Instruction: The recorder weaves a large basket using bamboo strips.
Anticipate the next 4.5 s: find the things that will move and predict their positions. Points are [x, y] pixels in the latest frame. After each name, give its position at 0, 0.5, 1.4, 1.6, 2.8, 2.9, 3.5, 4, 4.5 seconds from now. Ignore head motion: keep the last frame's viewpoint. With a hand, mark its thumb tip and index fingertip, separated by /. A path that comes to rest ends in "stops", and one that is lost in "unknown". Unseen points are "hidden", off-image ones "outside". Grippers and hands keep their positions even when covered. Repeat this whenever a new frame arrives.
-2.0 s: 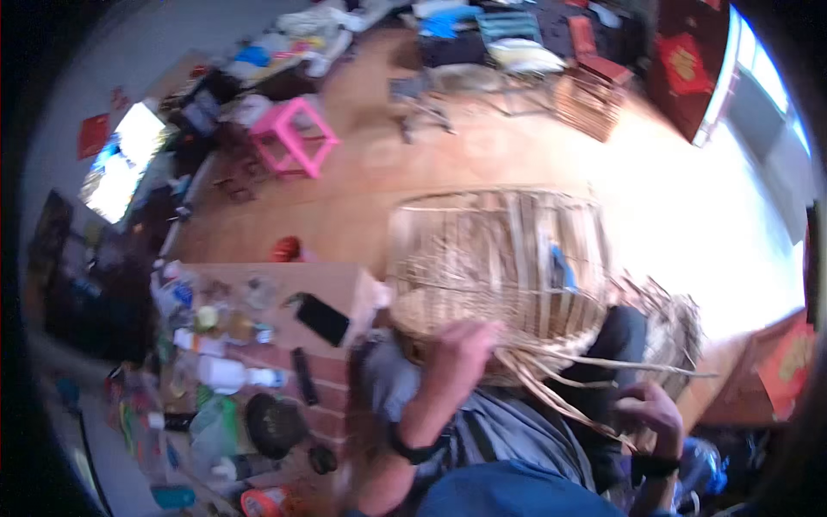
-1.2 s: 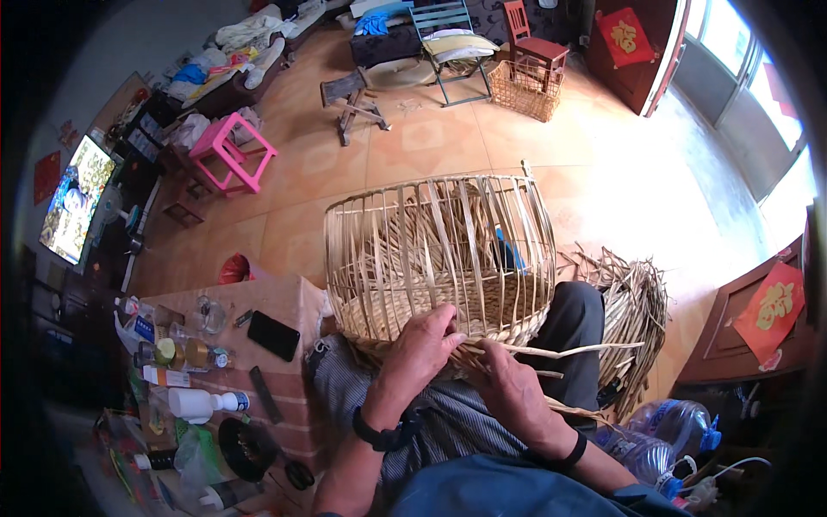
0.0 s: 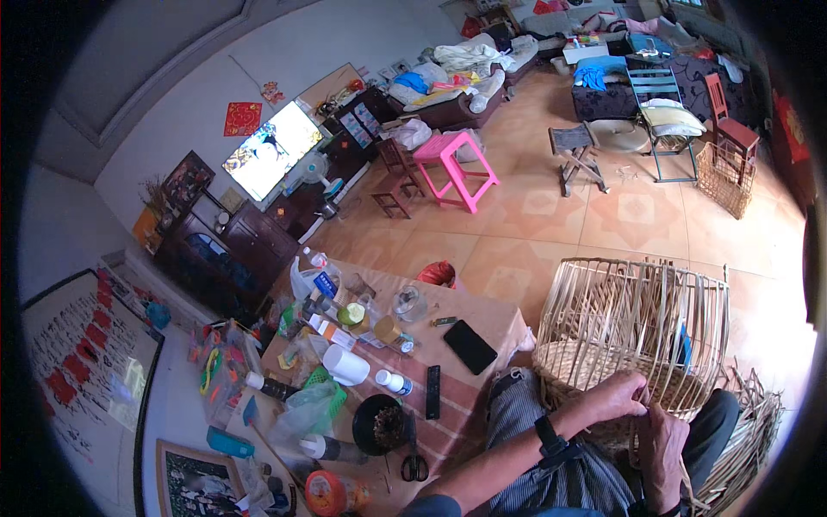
left hand: [641, 413]/[637, 396] [639, 406]/[637, 395] [640, 398]/[640, 399] [640, 397]/[638, 401] [636, 390]/[634, 391] [632, 398]/[632, 402] [638, 393]/[636, 380] [645, 389]/[649, 379] [643, 384]/[646, 367]
right hand: [647, 418]/[653, 425] [647, 416]/[651, 423] [643, 421]/[648, 420] [648, 425]/[652, 424] [645, 420]/[648, 418] [642, 427]/[646, 414] [665, 403]/[668, 398] [654, 406]/[659, 388] [656, 397]/[661, 387]

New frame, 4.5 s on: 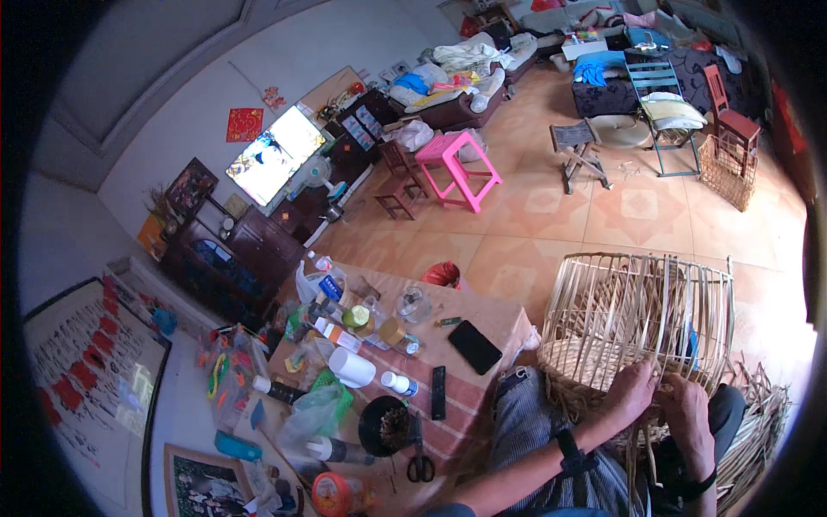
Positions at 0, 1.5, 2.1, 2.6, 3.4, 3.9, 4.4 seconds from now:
large unfinished bamboo basket: [634, 341] [634, 338] [634, 339] [635, 342] [653, 334] stops
bamboo weaving strips: [649, 420] [656, 401] [660, 395] [670, 405] [661, 390] [665, 395] [661, 398]
left hand: [649, 381]/[652, 363] [653, 386]/[660, 369] [654, 386]/[658, 371] [653, 392]/[660, 371] [633, 401]/[629, 384] [636, 409]/[639, 394] [632, 410]/[640, 397]
right hand: [662, 394]/[667, 384] [689, 367]/[690, 365] [683, 371]/[681, 367] [709, 351]/[706, 337] [655, 417]/[659, 385] [657, 423]/[661, 400] [649, 429]/[660, 408]

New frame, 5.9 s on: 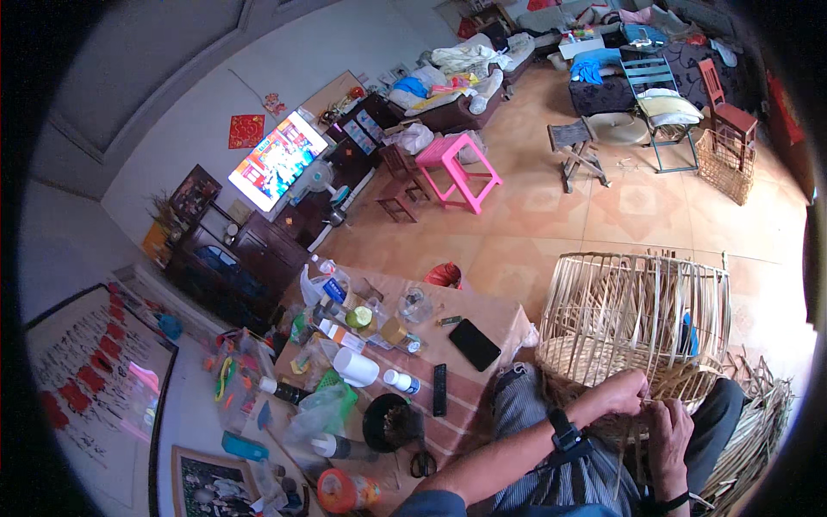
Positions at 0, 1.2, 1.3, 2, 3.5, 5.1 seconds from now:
right hand: [652, 421]/[658, 406] [647, 421]/[655, 409] [647, 421]/[654, 408] [650, 413]/[658, 411] [652, 419]/[659, 413] [638, 434]/[644, 434]

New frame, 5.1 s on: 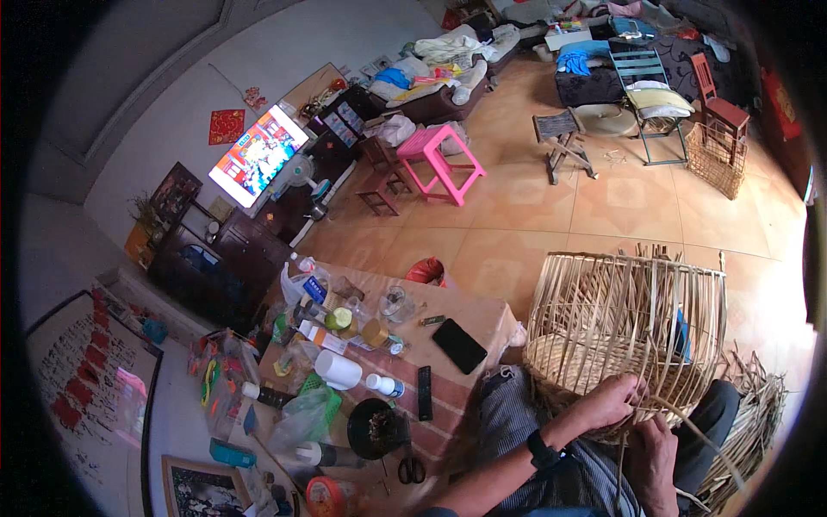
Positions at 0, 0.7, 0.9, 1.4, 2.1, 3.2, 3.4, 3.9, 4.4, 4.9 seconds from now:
bamboo weaving strips: [656, 414] [640, 412] [639, 413] [637, 431] [642, 458] [659, 423] [661, 423] [662, 427] [678, 421] [667, 405]
right hand: [632, 439]/[638, 439] [632, 435]/[643, 429] [641, 433]/[649, 429] [651, 436]/[644, 439] [634, 510]/[643, 509] [726, 411]/[729, 413] [632, 453]/[650, 439] [666, 461]/[664, 461] [715, 440]/[704, 441] [696, 370]/[689, 377]

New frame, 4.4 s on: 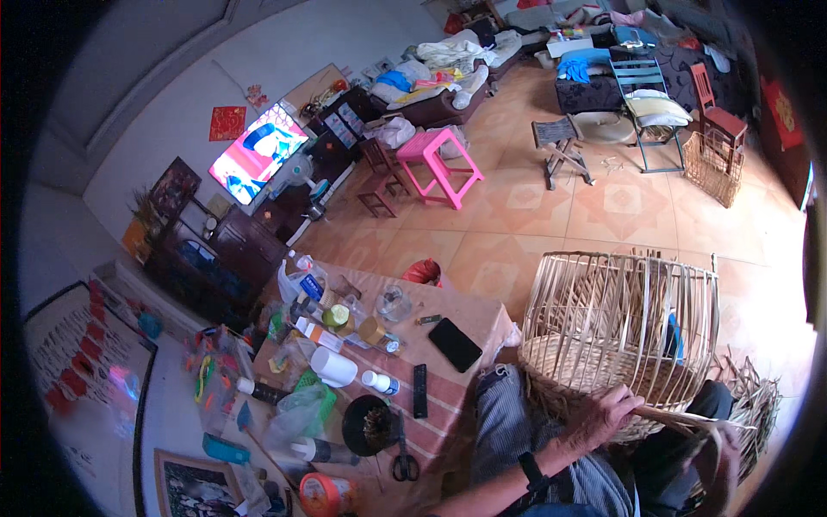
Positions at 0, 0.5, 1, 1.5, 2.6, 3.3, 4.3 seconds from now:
large unfinished bamboo basket: [618, 340] [619, 340] [618, 340] [619, 340] [636, 337] [620, 338] [616, 333]
bamboo weaving strips: [672, 419] [661, 404] [649, 403] [645, 396] [660, 405] [653, 407] [625, 392]
left hand: [627, 414]/[640, 396] [630, 410]/[645, 382] [626, 411]/[631, 392] [630, 416]/[632, 395] [636, 399]/[618, 401] [643, 409]/[632, 395] [605, 371]/[598, 359]
right hand: [709, 438]/[698, 438] [689, 369]/[682, 376] [655, 381]/[653, 374] [658, 384]/[659, 366] [680, 404]/[673, 405] [677, 396]/[686, 386] [664, 379]/[664, 381]

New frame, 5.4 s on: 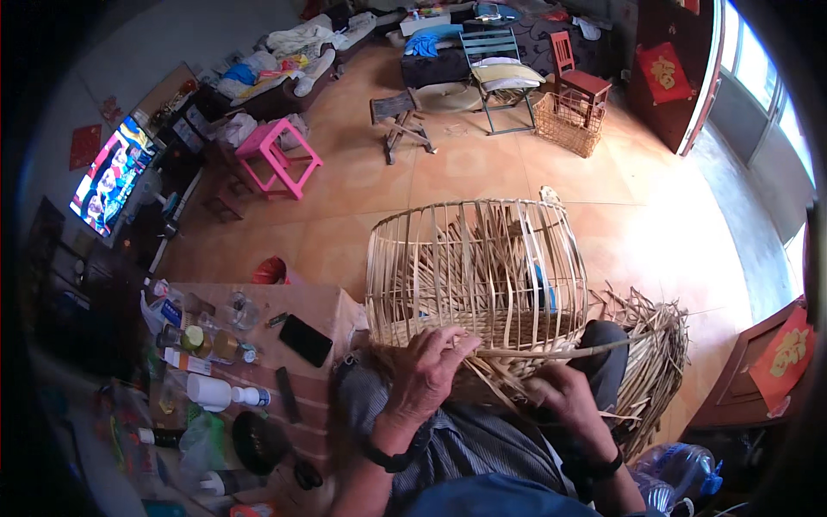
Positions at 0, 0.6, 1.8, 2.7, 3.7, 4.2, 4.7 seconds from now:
large unfinished bamboo basket: [477, 292] [461, 299] [467, 300] [469, 300] [469, 299] [467, 299] [480, 292]
left hand: [455, 356]/[474, 341] [479, 349]/[484, 335] [478, 348]/[482, 334] [477, 347]/[477, 334] [476, 347]/[476, 328] [477, 350]/[477, 320] [468, 349]/[468, 324]
right hand: [532, 384]/[534, 379] [536, 361]/[551, 343] [639, 347]/[637, 353] [593, 342]/[592, 345] [572, 341]/[572, 340] [582, 339]/[581, 337] [568, 360]/[568, 348]

